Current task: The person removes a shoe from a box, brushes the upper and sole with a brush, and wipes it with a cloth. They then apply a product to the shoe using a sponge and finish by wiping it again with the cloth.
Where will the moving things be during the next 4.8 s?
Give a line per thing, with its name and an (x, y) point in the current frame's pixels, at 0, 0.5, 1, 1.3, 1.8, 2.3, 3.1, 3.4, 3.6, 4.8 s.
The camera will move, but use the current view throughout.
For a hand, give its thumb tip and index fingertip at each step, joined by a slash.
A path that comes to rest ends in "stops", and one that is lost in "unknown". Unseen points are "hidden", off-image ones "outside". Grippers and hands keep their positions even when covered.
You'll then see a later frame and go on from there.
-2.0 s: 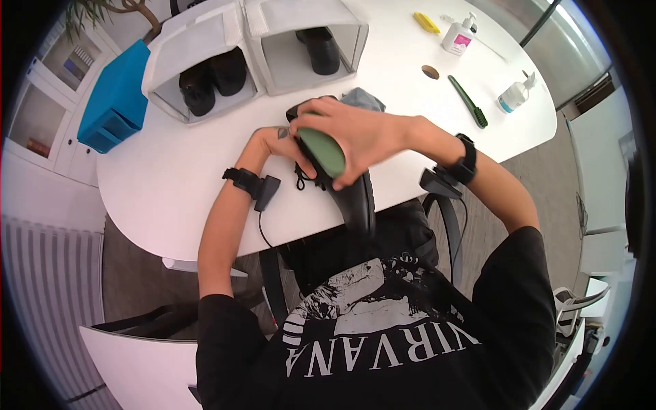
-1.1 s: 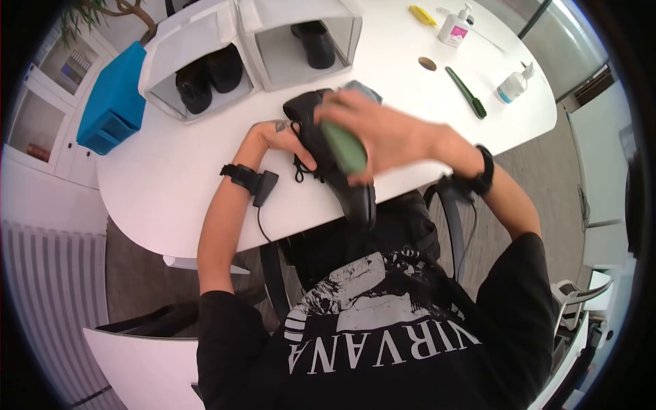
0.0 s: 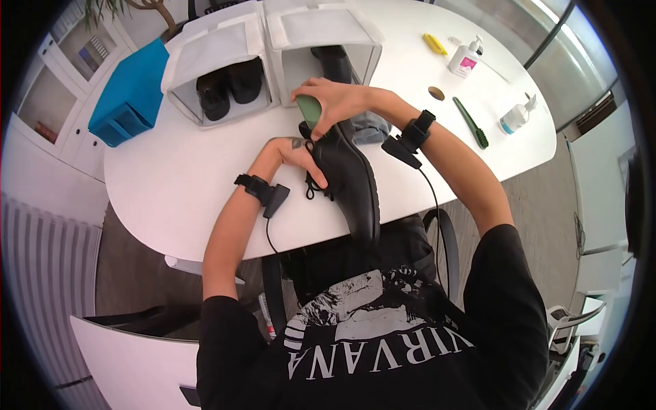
black leather lace-up shoe: (347, 177) (347, 175) (347, 175) (340, 185) (346, 179) (341, 161) (350, 163) (349, 150) (347, 147) (361, 145)
green oval scrub brush: (310, 111) (322, 105) (336, 118) (350, 164) (356, 151) (369, 207) (397, 160) (384, 157) (395, 137) (417, 147)
left hand: (322, 185)/(327, 172) (323, 188)/(332, 177) (320, 188)/(332, 176) (320, 187)/(328, 179) (325, 187)/(332, 180) (325, 185)/(334, 176) (360, 159)/(321, 143) (369, 150)/(332, 150) (361, 149)/(324, 149) (361, 143)/(335, 148)
right hand: (320, 138)/(298, 99) (329, 132)/(309, 92) (343, 148)/(322, 104) (364, 195)/(327, 148) (366, 182)/(336, 134) (380, 237)/(347, 188) (383, 185)/(402, 129) (373, 183)/(384, 130) (380, 162)/(396, 111) (400, 171)/(424, 114)

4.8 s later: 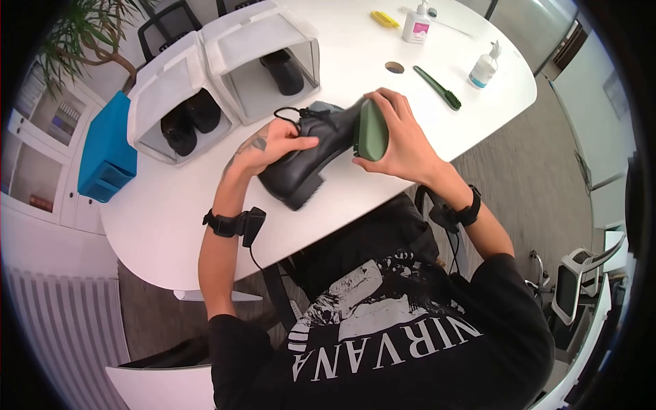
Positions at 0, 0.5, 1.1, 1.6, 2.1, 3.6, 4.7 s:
black leather lace-up shoe: (318, 143) (325, 156) (325, 164) (326, 166) (321, 169) (324, 170) (315, 172)
green oval scrub brush: (371, 130) (345, 169) (338, 153) (342, 159) (334, 174) (335, 165) (375, 111)
left hand: (317, 142)/(295, 154) (310, 116)/(341, 127) (317, 122)/(342, 130) (309, 131)/(337, 135) (311, 127)/(344, 134) (311, 129)/(341, 128) (327, 158)/(286, 190)
right hand: (361, 159)/(369, 95) (336, 193)/(338, 129) (333, 181)/(331, 117) (333, 189)/(332, 125) (328, 201)/(319, 138) (330, 183)/(318, 124) (403, 88)/(402, 81)

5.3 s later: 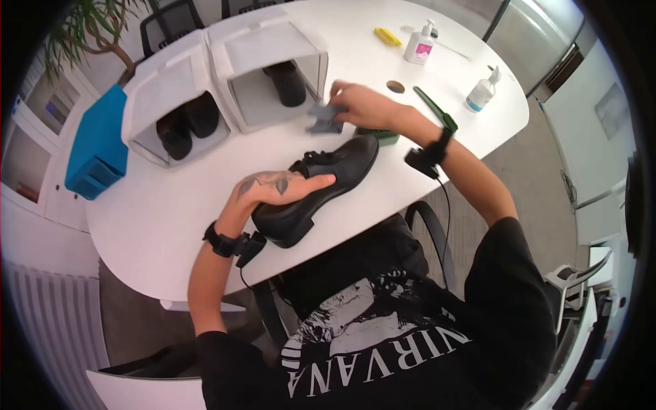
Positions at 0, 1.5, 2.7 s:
grey cloth: (326, 118) (349, 146) (314, 140)
left hand: (331, 178)/(294, 203) (321, 157)/(323, 176) (294, 132)/(321, 144)
right hand: (338, 117)/(332, 109) (359, 164)/(358, 151) (324, 149)/(317, 138)

